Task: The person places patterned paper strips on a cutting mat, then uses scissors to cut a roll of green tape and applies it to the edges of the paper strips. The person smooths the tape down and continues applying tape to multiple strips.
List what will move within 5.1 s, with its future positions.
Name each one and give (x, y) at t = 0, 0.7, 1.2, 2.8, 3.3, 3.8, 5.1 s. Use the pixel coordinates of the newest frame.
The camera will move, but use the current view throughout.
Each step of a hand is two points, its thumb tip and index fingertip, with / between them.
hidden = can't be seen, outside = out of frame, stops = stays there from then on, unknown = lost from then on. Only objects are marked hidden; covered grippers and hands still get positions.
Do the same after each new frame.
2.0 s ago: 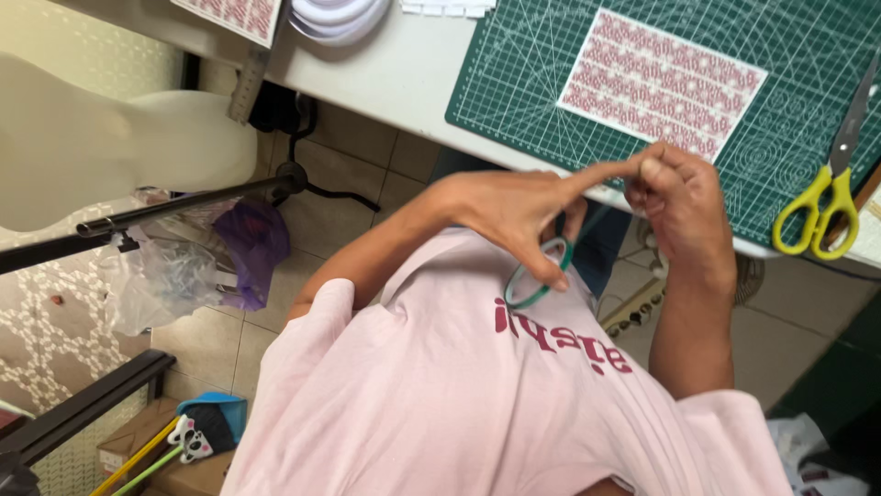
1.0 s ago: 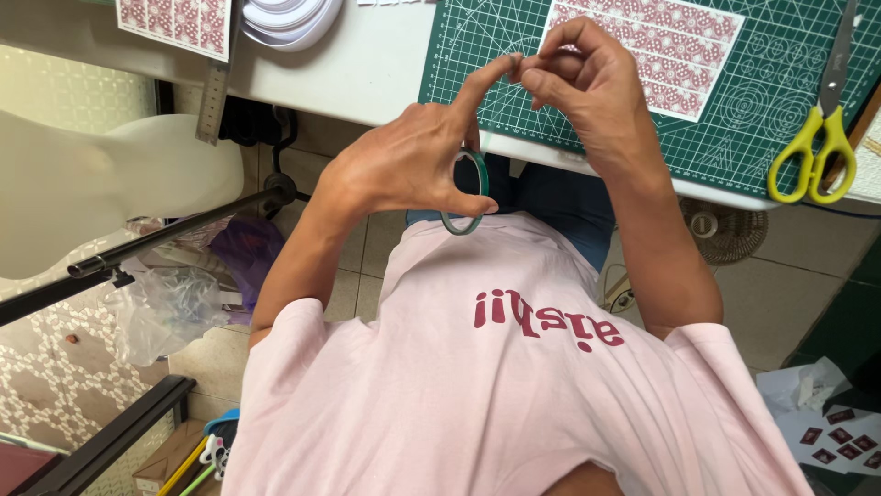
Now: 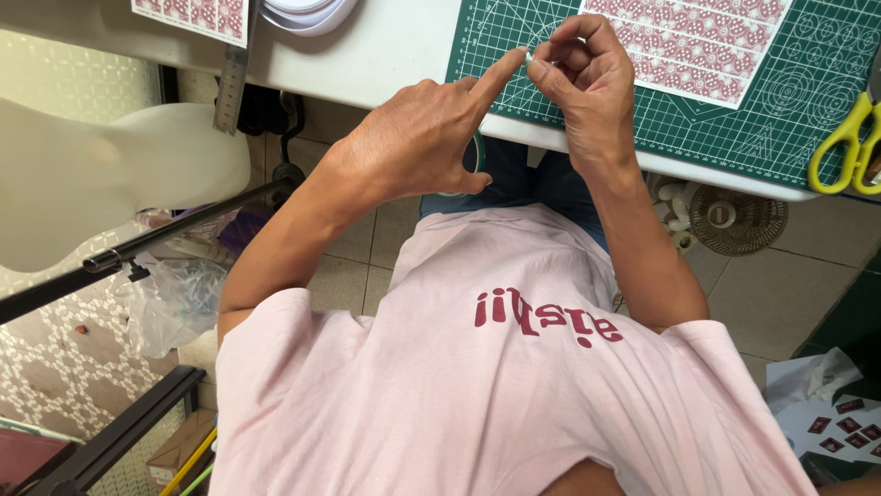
green tape roll: (476, 156) hidden hidden (394, 73) stops
left hand: (477, 180)/(508, 42) (443, 97)/(469, 1) (441, 92)/(466, 37) (510, 226)/(483, 221) (503, 218)/(474, 214) (515, 121)/(511, 85) (575, 179)/(579, 175)
right hand: (533, 69)/(555, 41) (536, 79)/(548, 41) (526, 125)/(539, 80) unknown

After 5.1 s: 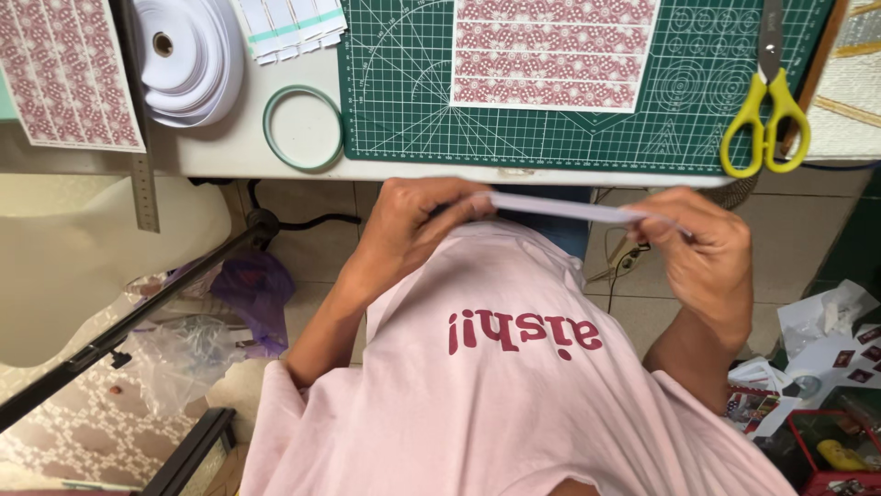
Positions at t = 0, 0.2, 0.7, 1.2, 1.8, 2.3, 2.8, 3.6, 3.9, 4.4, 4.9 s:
white ribbon strip: (562, 208) (571, 157) (559, 38) (549, 22) (542, 23) stops
left hand: (487, 202)/(493, 195) (476, 139)/(488, 127) (453, 38)/(457, 28) (449, 21)/(447, 18) (445, 22)/(443, 18) (445, 22)/(442, 15) (444, 25)/(441, 16) (442, 26)/outside (442, 25)/outside stops
right hand: (637, 218)/(626, 205) (663, 176)/(647, 170) (662, 56)/(665, 48) (646, 40)/(658, 31) (636, 47)/(646, 36) (635, 48)/(646, 30) (631, 45)/(652, 27) (635, 57)/(677, 11) (629, 43)/(673, 13) (635, 56)/(677, 13) (637, 50)/(651, 32)

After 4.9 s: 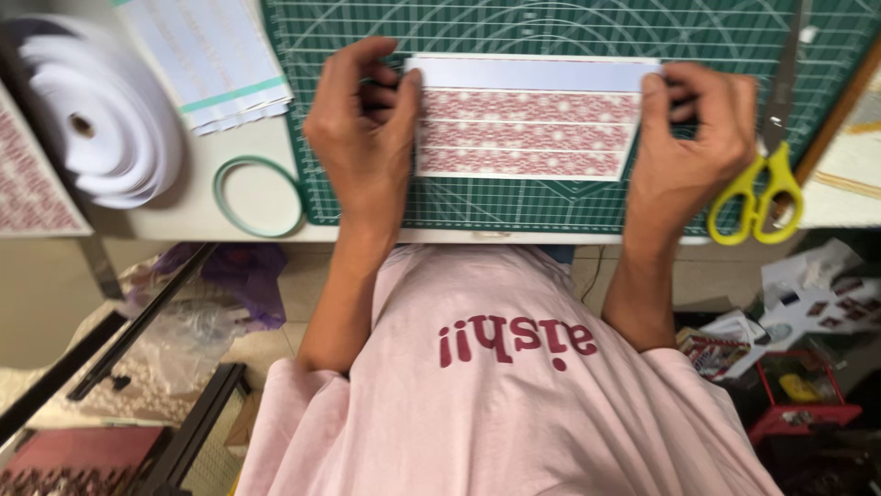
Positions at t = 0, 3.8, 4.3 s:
white ribbon strip: hidden outside (536, 279)
left hand: (414, 72)/(392, 45) outside (479, 284)/(504, 264)
right hand: (652, 85)/(671, 70) (712, 61)/(707, 47) (555, 276)/(559, 263)

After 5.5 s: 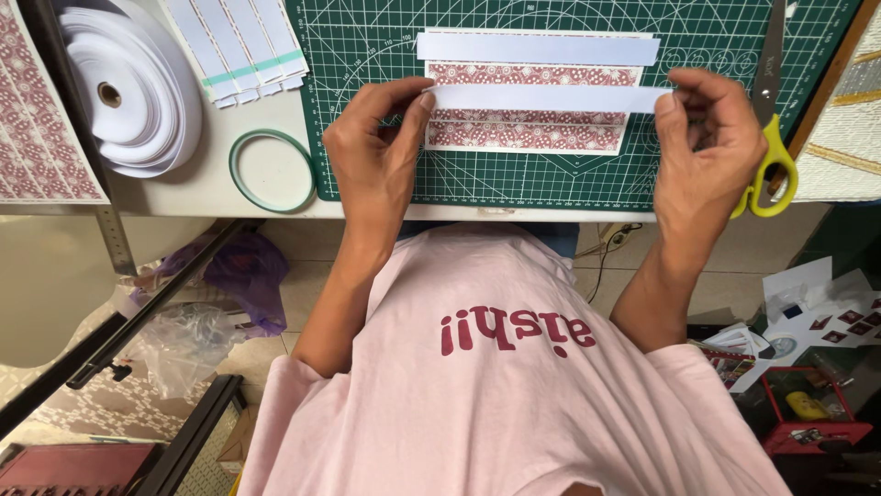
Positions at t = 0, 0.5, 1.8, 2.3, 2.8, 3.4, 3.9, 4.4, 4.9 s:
white ribbon strip: (549, 98) (542, 80) (540, 72) stops
left hand: (425, 94)/(427, 80) (426, 73)/(424, 67) (430, 68)/(416, 50) (429, 67)/(416, 65) (430, 66)/(418, 70) (428, 67)/(416, 74) stops
right hand: (663, 97)/(671, 85) (653, 87)/(661, 75) (646, 82)/(696, 51) (646, 85)/(697, 51) (644, 85)/(701, 51) (642, 87)/(696, 51) stops

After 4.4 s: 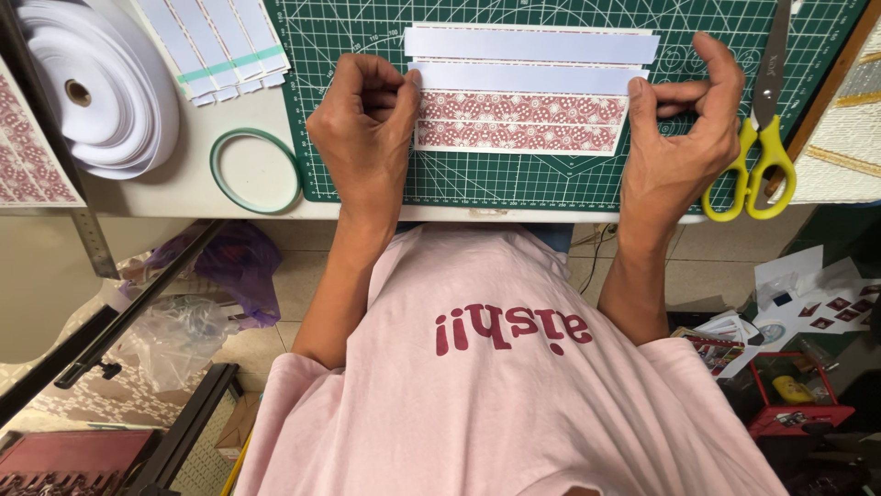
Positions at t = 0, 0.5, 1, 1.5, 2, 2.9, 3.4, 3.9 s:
left hand: (414, 69)/(400, 83) (410, 68)/(399, 81) (410, 70)/(395, 82) (405, 71)/(390, 83) (407, 68)/(394, 73) (376, 22)/(374, 31) unknown
right hand: (632, 86)/(691, 52) (633, 84)/(690, 50) (632, 84)/(691, 48) (638, 90)/(687, 41) (641, 84)/(691, 39) (678, 70)/(715, 35) (678, 63)/(713, 26) (690, 74)/(719, 41)

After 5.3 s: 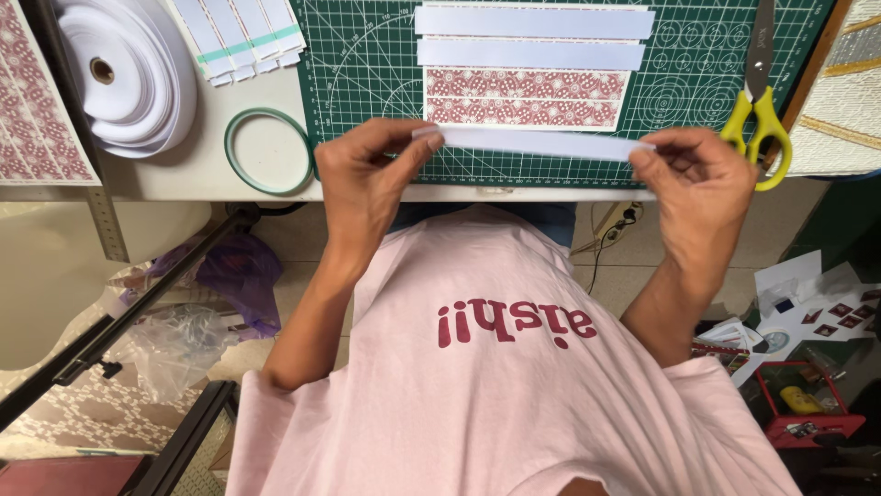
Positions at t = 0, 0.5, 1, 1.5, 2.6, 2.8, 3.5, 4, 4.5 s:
white ribbon strip: (537, 142) (535, 94) (532, 90) stops
left hand: (437, 137)/(439, 126) (425, 88)/(423, 73) (423, 84)/(422, 75) (423, 85)/(422, 76) (422, 83)/(413, 89) stops
right hand: (634, 148)/(645, 136) (644, 98)/(649, 88) (634, 96)/(656, 65) (630, 96)/(675, 60) (624, 99)/(686, 56) (625, 99)/(684, 58) (618, 100)/(676, 60) (618, 100)/(667, 64) (619, 99)/(675, 61)

